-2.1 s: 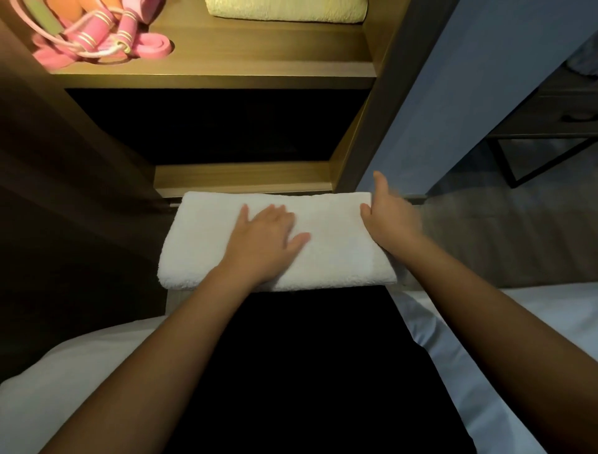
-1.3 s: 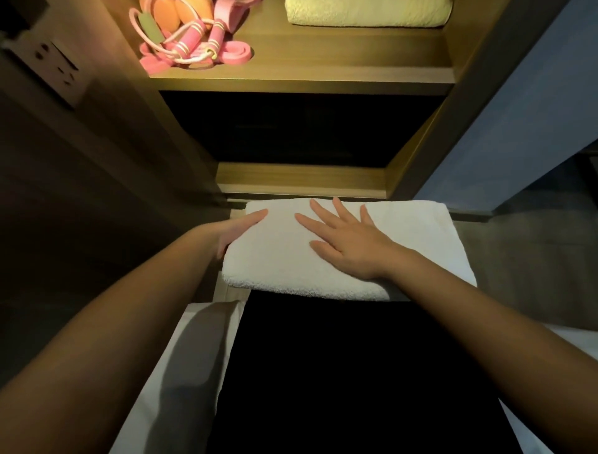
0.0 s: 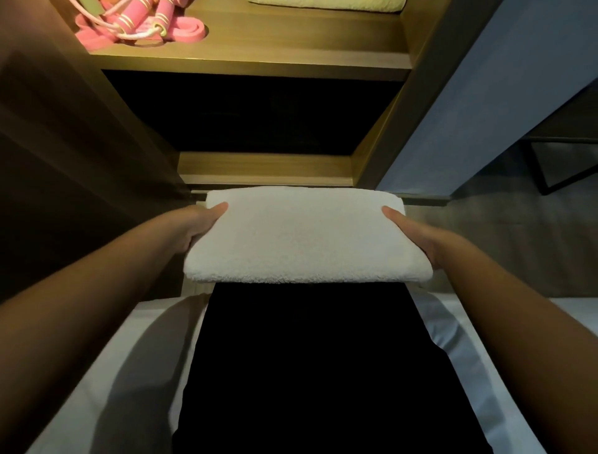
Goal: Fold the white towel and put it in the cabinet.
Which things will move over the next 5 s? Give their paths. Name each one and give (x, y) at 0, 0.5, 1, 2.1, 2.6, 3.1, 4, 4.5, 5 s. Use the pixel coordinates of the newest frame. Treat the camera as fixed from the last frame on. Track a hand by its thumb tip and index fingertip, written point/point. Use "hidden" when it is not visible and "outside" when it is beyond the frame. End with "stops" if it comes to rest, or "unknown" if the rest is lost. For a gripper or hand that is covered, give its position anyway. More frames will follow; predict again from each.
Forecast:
white towel: (306, 236) (306, 235) (307, 222) (310, 89) (312, 24) (320, 33) (320, 18) stops
left hand: (227, 204)/(214, 224) (226, 200)/(215, 220) (225, 191)/(210, 218) (212, 30)/(201, 71) outside/(221, 13) outside/(244, 25) (307, 12)/outside (314, 1)/outside outside
right hand: (383, 204)/(375, 234) (380, 204)/(392, 227) (379, 189)/(393, 185) (403, 55)/(411, 67) outside/(417, 2) (393, 1)/(412, 5) (361, 7)/(371, 7) (334, 3)/outside outside

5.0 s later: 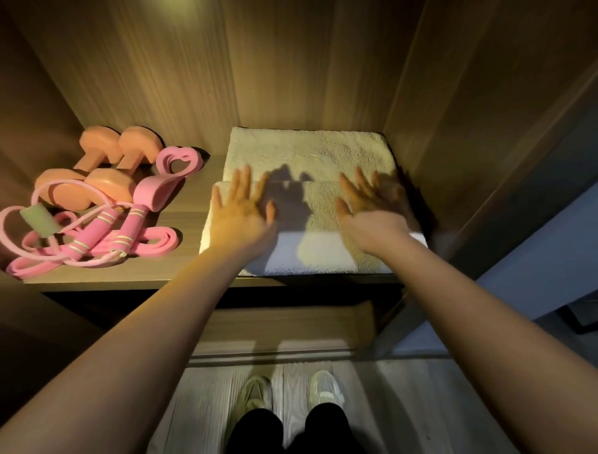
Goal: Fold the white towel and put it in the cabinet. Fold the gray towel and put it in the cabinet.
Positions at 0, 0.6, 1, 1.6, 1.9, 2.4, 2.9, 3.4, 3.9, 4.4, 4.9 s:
left hand: (272, 203)/(263, 172) (296, 275)/(288, 223) (295, 271)/(292, 213) (294, 266)/(300, 203) (295, 262)/(300, 201) (310, 224)/(299, 197) (261, 238)/(249, 208) (283, 200)/(266, 169) (468, 241)/(438, 193) outside outside
right hand: (337, 202)/(340, 179) (335, 256)/(336, 222) (341, 255)/(344, 220) (356, 263)/(337, 206) (354, 263)/(336, 207) (326, 222)/(329, 196) (373, 226)/(375, 205) (416, 212)/(410, 181) (549, 263)/(523, 227) outside outside

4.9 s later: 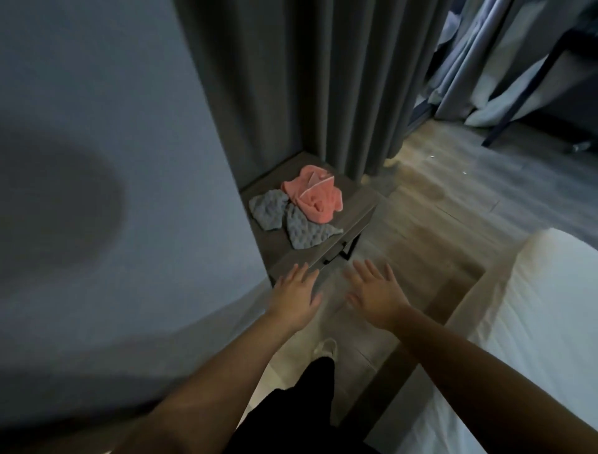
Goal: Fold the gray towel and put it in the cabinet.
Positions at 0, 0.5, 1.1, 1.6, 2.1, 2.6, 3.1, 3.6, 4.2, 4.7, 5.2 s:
gray textured towel: (268, 209) (268, 209) (268, 209) (283, 213) (307, 213) (288, 281) (152, 449) outside outside outside outside
gray textured towel: (308, 230) (308, 230) (308, 230) (317, 234) (341, 231) (323, 329) outside outside outside outside outside
pink towel: (315, 193) (315, 193) (315, 193) (322, 194) (351, 206) (335, 280) (229, 419) outside outside outside outside
left hand: (319, 289)/(314, 266) (313, 231)/(298, 216) (308, 215)/(283, 197) (298, 216)/(295, 209) (327, 226)/(316, 213) (298, 311)/(288, 288) outside outside outside outside outside
right hand: (347, 290)/(345, 265) (344, 222)/(341, 204) (321, 214)/(308, 192) (324, 210)/(313, 201) (357, 212)/(348, 201) (341, 283)/(334, 267) (235, 414)/(221, 394) outside outside outside outside

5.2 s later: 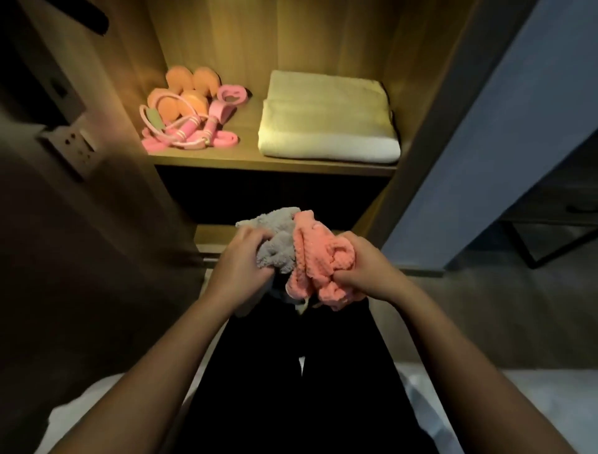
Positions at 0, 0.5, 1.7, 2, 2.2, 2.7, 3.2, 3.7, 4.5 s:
gray textured towel: (274, 236) (247, 246) (289, 234) (293, 231) (288, 223) (303, 224) (324, 223) (307, 216) (309, 145)
gray textured towel: (262, 290) (273, 270) (288, 321) stops
pink towel: (320, 260) (298, 354) (309, 350) stops
left hand: (270, 266)/(273, 236) (238, 277)/(239, 241) (267, 216)/(276, 224) (265, 217)/(270, 216) (255, 201)/(265, 200) (289, 206)/(286, 193) (309, 217)/(315, 215) (281, 214)/(286, 201) (258, 103)/(260, 103)
right hand: (333, 276)/(329, 246) (300, 391)/(285, 345) (308, 250)/(311, 241) (330, 222)/(327, 217) (347, 210)/(341, 202) (334, 188)/(334, 194) (345, 173)/(335, 178) (349, 177)/(339, 169) (370, 112)/(363, 107)

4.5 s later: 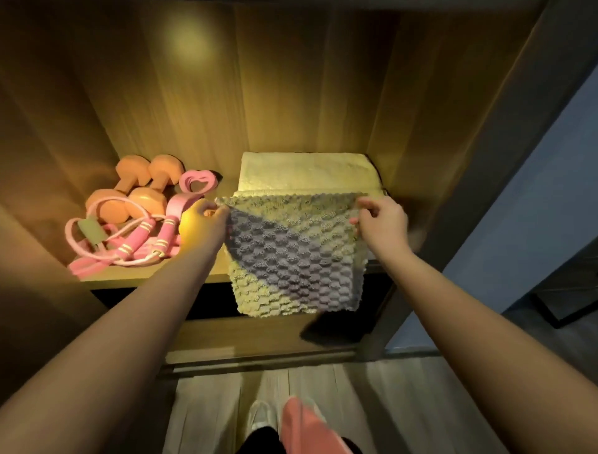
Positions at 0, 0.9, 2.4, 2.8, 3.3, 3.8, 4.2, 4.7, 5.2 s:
gray textured towel: (294, 253) (295, 248) (299, 255) (297, 263) (294, 244) (297, 234) (298, 235) (296, 230) (299, 298)
left hand: (224, 208)/(226, 206) (264, 228)/(251, 211) (247, 305)/(245, 307) (240, 305)/(229, 284) (234, 245)/(222, 268) (236, 211)/(230, 221) (238, 211)/(229, 209) (233, 210)/(230, 214) (207, 280)/(198, 280)
right hand: (366, 207)/(356, 200) (313, 226)/(324, 209) (348, 301)/(350, 303) (370, 298)/(365, 282) (365, 235)/(364, 250) (344, 203)/(352, 204) (348, 200)/(355, 215) (345, 214)/(360, 209) (385, 265)/(392, 268)

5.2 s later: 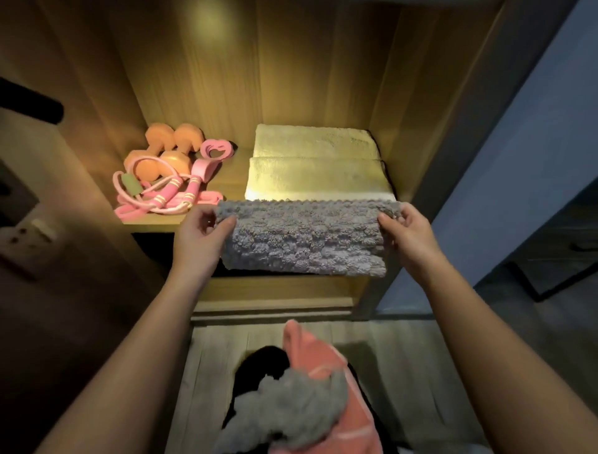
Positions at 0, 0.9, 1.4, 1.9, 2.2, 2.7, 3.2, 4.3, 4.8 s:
gray textured towel: (305, 236) (301, 331) (305, 354) (299, 338) (303, 297) (312, 187) (313, 181) (316, 182) (310, 184)
left hand: (233, 216)/(227, 214) (215, 318)/(221, 319) (210, 335)/(221, 331) (198, 302)/(207, 313) (215, 270)/(213, 288) (248, 167)/(250, 165) (268, 155)/(260, 146) (286, 171)/(275, 149) (298, 179)/(288, 161)
right hand: (375, 215)/(381, 218) (402, 301)/(391, 309) (386, 310)/(369, 318) (393, 298)/(393, 321) (387, 264)/(387, 283) (374, 164)/(368, 167) (360, 154)/(369, 147) (344, 172)/(352, 157) (319, 179)/(326, 165)

